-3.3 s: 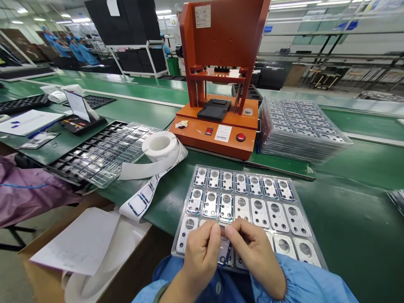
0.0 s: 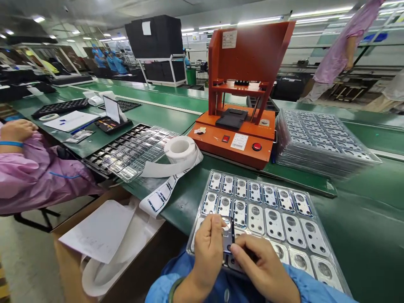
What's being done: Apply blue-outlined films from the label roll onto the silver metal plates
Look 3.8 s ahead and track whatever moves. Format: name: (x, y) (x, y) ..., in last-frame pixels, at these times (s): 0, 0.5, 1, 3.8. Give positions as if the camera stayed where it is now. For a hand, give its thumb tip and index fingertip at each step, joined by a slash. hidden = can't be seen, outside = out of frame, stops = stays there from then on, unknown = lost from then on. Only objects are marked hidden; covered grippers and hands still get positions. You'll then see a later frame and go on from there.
silver metal plate: (227, 236) (228, 238) (258, 217) hidden
left hand: (217, 216)/(224, 231) (216, 216)/(224, 229) (199, 223)/(191, 205) (146, 222)/(142, 216)
right hand: (233, 245)/(237, 263) (236, 258)/(238, 261) (266, 233)/(270, 245) (195, 199)/(186, 174)

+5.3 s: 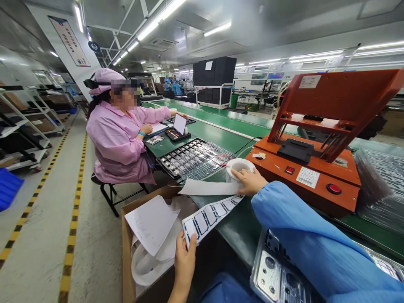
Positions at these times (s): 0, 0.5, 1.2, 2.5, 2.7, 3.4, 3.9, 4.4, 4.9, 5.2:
white label roll with blue-outlined films: (240, 173) (240, 173) (234, 174) stops
blank white backing paper strip: (205, 188) (199, 191) (192, 193) (208, 206) (209, 208) (209, 212) (208, 213) stops
left hand: (194, 233)/(189, 230) (228, 196)/(227, 187) (228, 189)/(226, 190) (245, 185)/(245, 185) (245, 188)/(245, 188) (242, 192)/(246, 191) (241, 189)/(242, 191) (239, 187)/(241, 190) (235, 188)/(237, 190) (238, 192)/(241, 191)
right hand: (238, 191)/(230, 169) (248, 190)/(241, 172) (243, 185)/(240, 182) (247, 185)/(246, 184) (247, 186)/(245, 186) (246, 189)/(243, 188) (243, 188)/(242, 191) (243, 188)/(243, 192) (243, 190)/(239, 189) (245, 191)/(241, 192)

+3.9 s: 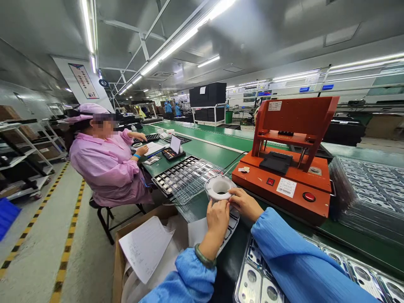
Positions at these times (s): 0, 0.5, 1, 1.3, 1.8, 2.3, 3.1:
blank white backing paper strip: (198, 231) (200, 233) (198, 231) (199, 233) (195, 240) (190, 247) (187, 281)
left hand: (227, 204)/(229, 205) (225, 202)/(229, 204) (223, 203)/(225, 205) (225, 207)/(229, 206) (222, 203)/(222, 206) (186, 205)/(187, 205) (186, 235)/(182, 226)
right hand: (230, 203)/(229, 205) (230, 202)/(230, 206) (231, 205)/(226, 204) (232, 205)/(228, 207) (231, 206)/(230, 210) (230, 209)/(227, 209) (227, 189)/(225, 184)

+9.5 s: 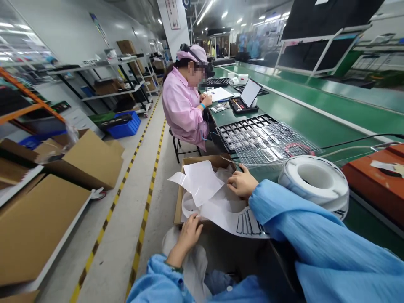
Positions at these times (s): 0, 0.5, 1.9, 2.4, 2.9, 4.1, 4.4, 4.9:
open cardboard box: (205, 192) (204, 195) (210, 175) stops
white printed paper sheet: (203, 182) (203, 182) hidden hidden (214, 178) stops
blue-outlined film: hidden hidden hidden hidden hidden (272, 272) outside outside
left hand: (200, 225)/(202, 219) (196, 222)/(195, 214) unknown
right hand: (228, 185)/(228, 186) (226, 186)/(230, 184) (226, 186)/(230, 187) (227, 186)/(227, 185) (250, 240)/(251, 236) (273, 284)/(277, 298) outside unknown

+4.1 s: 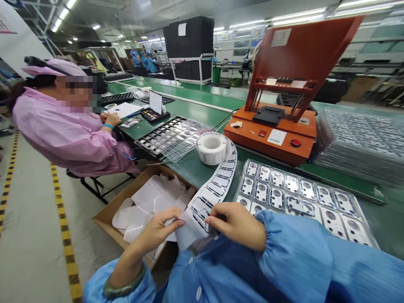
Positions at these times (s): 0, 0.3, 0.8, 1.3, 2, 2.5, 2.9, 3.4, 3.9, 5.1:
blue-outlined film: (205, 214) (243, 197) (277, 214) (253, 201) (245, 193) (247, 193) (288, 201) (320, 202) (313, 205) (313, 205)
left hand: (183, 220)/(183, 229) (170, 203)/(163, 194) (278, 227)/(280, 224) (256, 209)/(253, 207) (239, 198)/(237, 199) (241, 197)/(238, 198) (279, 198)/(273, 200) (318, 201)/(308, 204) (304, 207)/(308, 207) (305, 211)/(308, 208)
right hand: (208, 219)/(212, 225) (247, 199)/(250, 208) (284, 214)/(284, 231) (299, 215)/(295, 214) (300, 212)/(289, 207) (297, 209)/(290, 204) (315, 206)/(307, 200) (330, 207)/(329, 214) (327, 212)/(325, 217) (327, 214)/(326, 221)

